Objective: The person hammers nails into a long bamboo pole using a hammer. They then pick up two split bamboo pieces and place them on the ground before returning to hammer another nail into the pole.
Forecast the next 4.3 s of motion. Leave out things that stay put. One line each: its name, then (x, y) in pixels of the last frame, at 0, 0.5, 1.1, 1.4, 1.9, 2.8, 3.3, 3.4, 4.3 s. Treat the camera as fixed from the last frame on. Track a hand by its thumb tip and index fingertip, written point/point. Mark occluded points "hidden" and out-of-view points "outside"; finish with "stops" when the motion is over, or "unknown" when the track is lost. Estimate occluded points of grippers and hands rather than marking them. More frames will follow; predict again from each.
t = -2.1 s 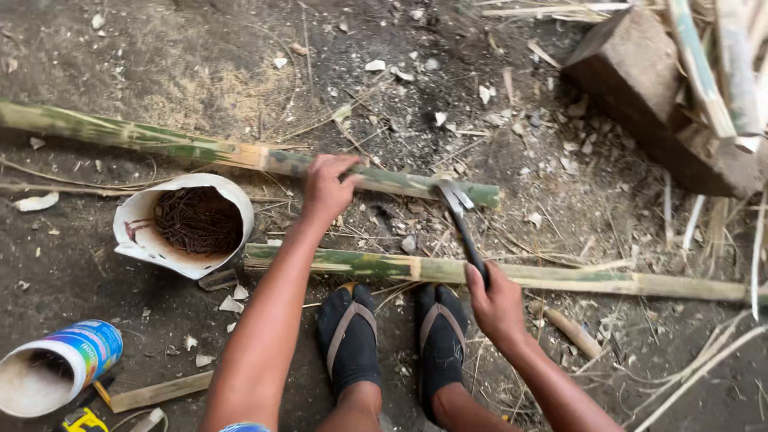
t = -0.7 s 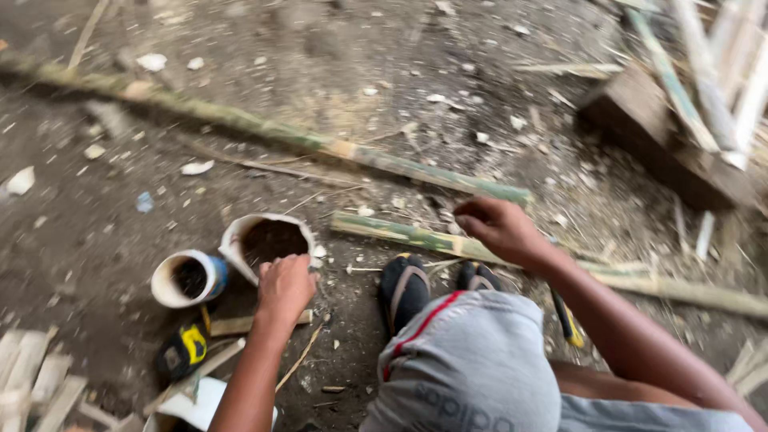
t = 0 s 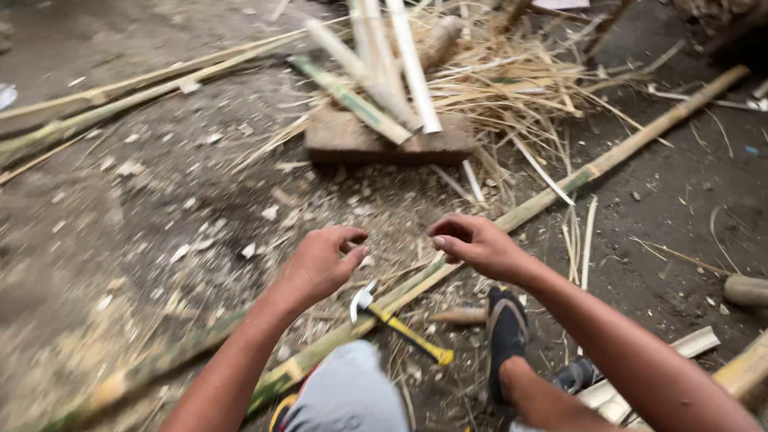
left hand: (363, 250)/(362, 234) (656, 125)/(657, 119) outside outside outside outside outside outside outside
right hand: (435, 242)/(430, 236) (690, 120)/(673, 118) outside outside outside outside outside outside outside

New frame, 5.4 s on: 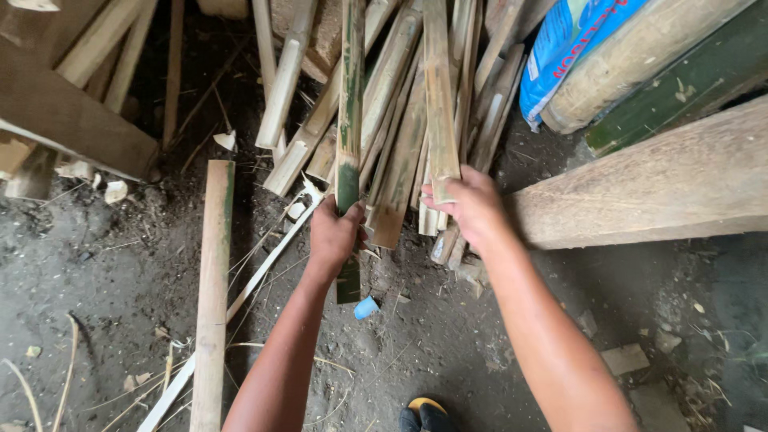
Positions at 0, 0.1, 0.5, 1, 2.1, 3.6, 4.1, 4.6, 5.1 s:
split bamboo piece with dark green end: (349, 132) (347, 133) (360, 135) (346, 126) (348, 168) hidden hidden hidden hidden
wide tan split bamboo piece: (439, 102) (441, 103) (428, 118) (378, 146) (374, 199) hidden hidden hidden hidden
left hand: (361, 203)/(359, 209) (360, 204)/(357, 210) (376, 194)/(372, 201) (371, 217)/(361, 196) (395, 257)/(382, 238) unknown
right hand: (441, 183)/(438, 167) (452, 180)/(437, 166) (431, 221)/(417, 200) (407, 224)/(420, 210) (395, 275)/(401, 285) unknown

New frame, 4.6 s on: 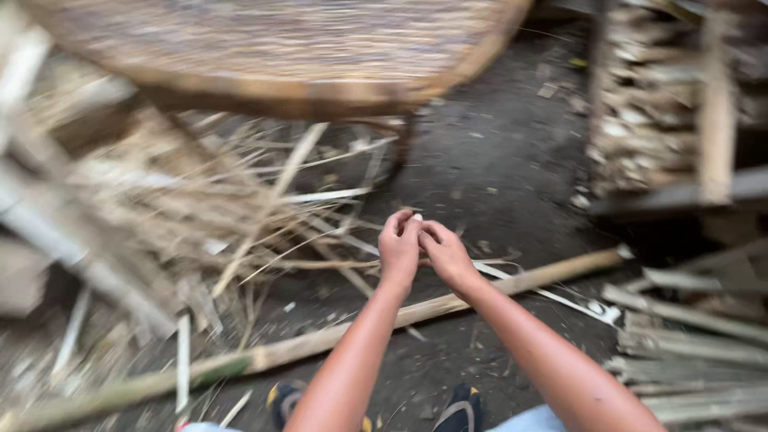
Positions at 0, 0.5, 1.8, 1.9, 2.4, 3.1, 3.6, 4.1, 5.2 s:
green and tan mottled split bamboo piece: hidden (741, 366) outside outside (739, 382) (687, 359) (729, 365) stops
long pointed tan bamboo slat: hidden hidden (714, 381) (749, 403) (707, 404) (673, 379) (670, 359) (651, 355) (621, 330)
left hand: (411, 217)/(409, 211) (608, 312)/(605, 302) (681, 339)/(663, 332) (673, 350)/(654, 331) (633, 361)/(626, 369) (584, 343)/(579, 337) (620, 376)/(615, 354) (599, 377)/(592, 360) (574, 361)/(567, 351)
right hand: (420, 232)/(411, 228) (616, 348)/(615, 339) (648, 362)/(662, 366) (678, 398)/(696, 398) (634, 421)/(636, 412) (597, 359)/(591, 356) (572, 355)/(612, 361) (600, 414)/outside (597, 402)/(583, 391)

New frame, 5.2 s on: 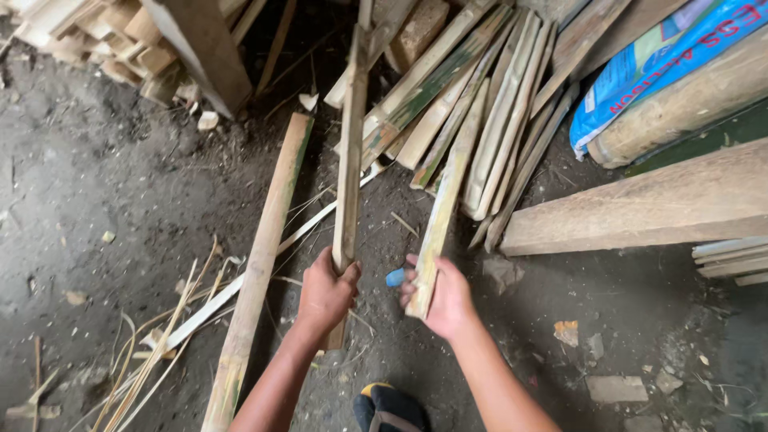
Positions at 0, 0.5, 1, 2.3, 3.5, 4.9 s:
long pointed tan bamboo slat: (349, 180) (166, 242) hidden hidden outside hidden
pale yellowish split bamboo piece: (448, 198) outside hidden hidden hidden hidden
left hand: (358, 263)/(349, 259) (189, 412)/(184, 382) unknown
right hand: (426, 254)/(411, 258) (271, 257)/(268, 275) unknown

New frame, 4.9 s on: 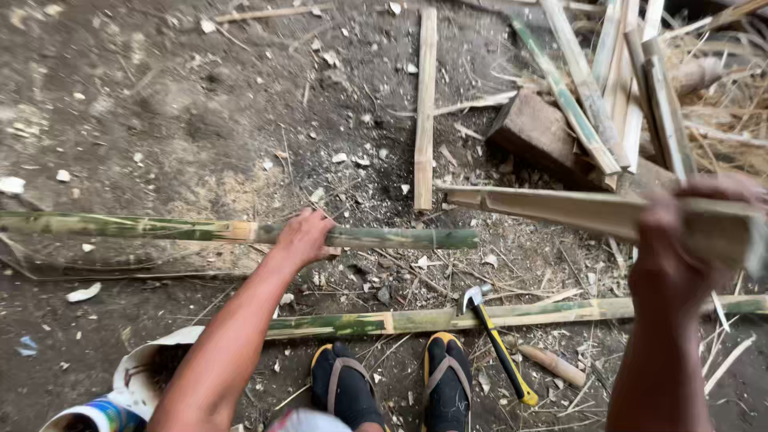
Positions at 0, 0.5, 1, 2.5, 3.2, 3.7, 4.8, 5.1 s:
claw hammer with yellow and black handle: (494, 340) (494, 340) (494, 340) (494, 340) (491, 320) (570, 259) (566, 305) (556, 300)
long green bamboo pole with nails: (240, 230) (255, 202) (277, 191) (245, 212) (198, 192) (250, 251) (230, 349) (234, 340)
long pointed tan bamboo slat: (588, 210) (652, 301) outside hidden (514, 272) hidden (472, 272) (469, 263)
left hand: (324, 248)/(327, 234) (377, 237)/(382, 212) (384, 230)/(387, 216) (498, 281)/(505, 190) (493, 271)/(493, 186) (516, 367)/(514, 273) (506, 393)/(489, 318) (493, 402)/(490, 310)

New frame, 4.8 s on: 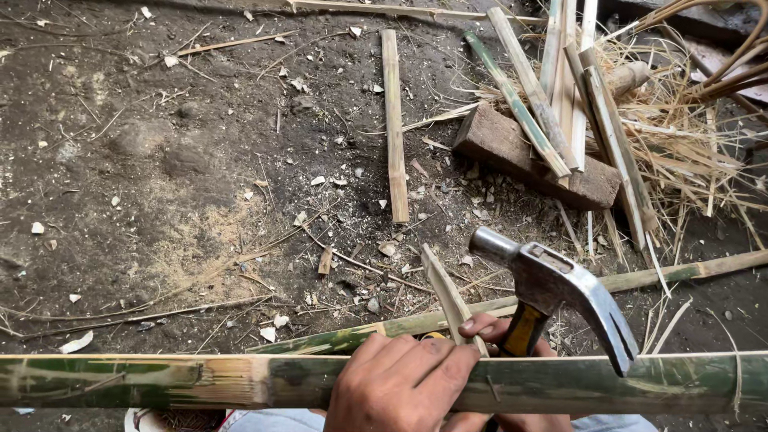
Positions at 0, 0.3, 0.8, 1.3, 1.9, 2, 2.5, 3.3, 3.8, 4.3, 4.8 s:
claw hammer with yellow and black handle: (528, 318) (520, 318) (509, 285) outside (701, 342) (595, 352) (678, 324) outside outside (569, 313) (641, 302)
long green bamboo pole with nails: (240, 382) (241, 377) (240, 357) (246, 297) (243, 292) (249, 280) (251, 282) (253, 279) (257, 267) (255, 272) (249, 269)
long pointed tan bamboo slat: (452, 302) (449, 297) (447, 320) (444, 351) (442, 356) (448, 341) (450, 344) (449, 343) (444, 337) (439, 341) (435, 349)
left hand: (487, 406)/(469, 348) (478, 413)/(469, 343) (477, 390)/(484, 323) (463, 325)/(471, 272) (468, 326)/(469, 259) (464, 315)/(459, 266) (466, 310)/(467, 243) (470, 312)/(470, 253) (468, 298)/(460, 202) (473, 299)/(468, 198) (471, 299)/(467, 199)
right hand: (484, 371)/(487, 336) (476, 378)/(484, 329) (476, 344)/(482, 305) outside/(568, 425) outside (666, 426)/(707, 430) (736, 414)/(760, 408) outside (684, 372)/(693, 362) (648, 349)/(661, 354) (660, 353)/(666, 355)

